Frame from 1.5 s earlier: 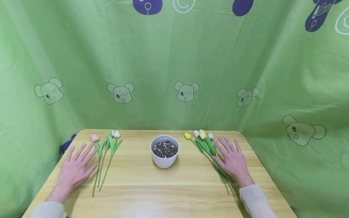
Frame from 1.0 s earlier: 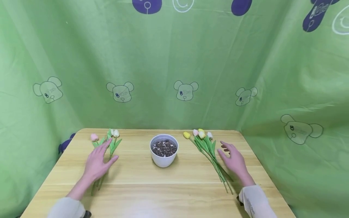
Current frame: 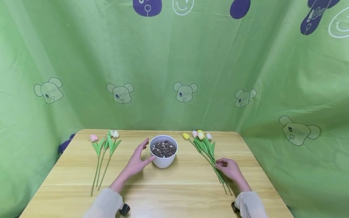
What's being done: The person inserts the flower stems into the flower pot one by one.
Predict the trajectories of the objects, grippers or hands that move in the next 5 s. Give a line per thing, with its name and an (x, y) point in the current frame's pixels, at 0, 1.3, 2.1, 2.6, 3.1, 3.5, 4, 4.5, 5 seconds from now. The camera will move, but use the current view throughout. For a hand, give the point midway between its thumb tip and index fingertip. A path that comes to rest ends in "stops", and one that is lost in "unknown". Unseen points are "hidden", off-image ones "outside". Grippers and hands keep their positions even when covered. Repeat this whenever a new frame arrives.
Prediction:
pink-white tulip: (209, 157) (209, 156) (209, 151) (208, 143) (211, 133) (211, 130) (212, 130) stops
right hand: (224, 163) (224, 162) (224, 154) (223, 149) (223, 145) (221, 144) (218, 144) (217, 143) (215, 143)

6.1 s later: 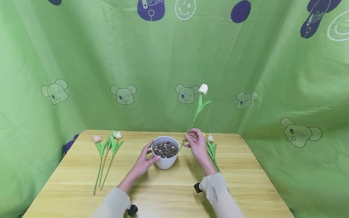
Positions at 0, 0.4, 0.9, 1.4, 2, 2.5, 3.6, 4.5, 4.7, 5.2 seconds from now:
pink-white tulip: (194, 119) (185, 117) (177, 116) (170, 117) (164, 117) (162, 119) (160, 122) (156, 123) stops
right hand: (195, 133) (187, 131) (178, 131) (173, 131) (169, 133) (167, 135) (166, 137) (163, 139) (162, 140) (162, 142)

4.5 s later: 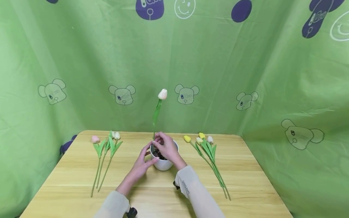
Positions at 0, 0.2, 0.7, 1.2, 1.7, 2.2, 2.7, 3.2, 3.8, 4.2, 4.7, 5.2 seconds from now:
right hand: (162, 140) (161, 141) (161, 143) (161, 144) (161, 145) (161, 145) (161, 143) (162, 141) (162, 139) (165, 137) (187, 135) (224, 150)

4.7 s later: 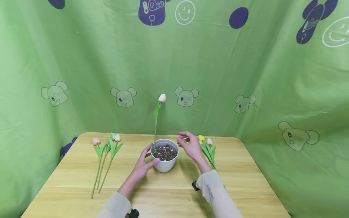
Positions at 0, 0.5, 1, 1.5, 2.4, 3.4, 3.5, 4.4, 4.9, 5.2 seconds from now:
cream-yellow tulip: (211, 163) (211, 163) (211, 163) (211, 163) (215, 158) (208, 138) (206, 136) (182, 116) (173, 117) (171, 117)
right hand: (187, 136) (223, 151) (226, 166) (223, 169) (227, 163) (215, 145) (213, 143) (188, 124) (179, 123) (177, 123)

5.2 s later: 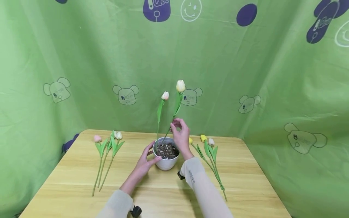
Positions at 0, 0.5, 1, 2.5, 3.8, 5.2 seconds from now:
cream-yellow tulip: (174, 117) (170, 120) (166, 123) (162, 126) (163, 126) (165, 123)
right hand: (180, 122) (177, 124) (174, 128) (170, 132) stops

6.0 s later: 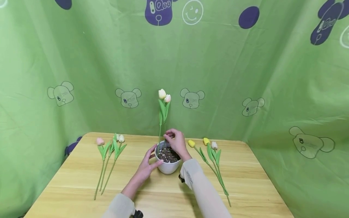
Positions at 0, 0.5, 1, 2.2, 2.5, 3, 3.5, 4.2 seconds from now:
right hand: (174, 134) (174, 134) (175, 132) (192, 135) (204, 140) (227, 152) (232, 165) (226, 170)

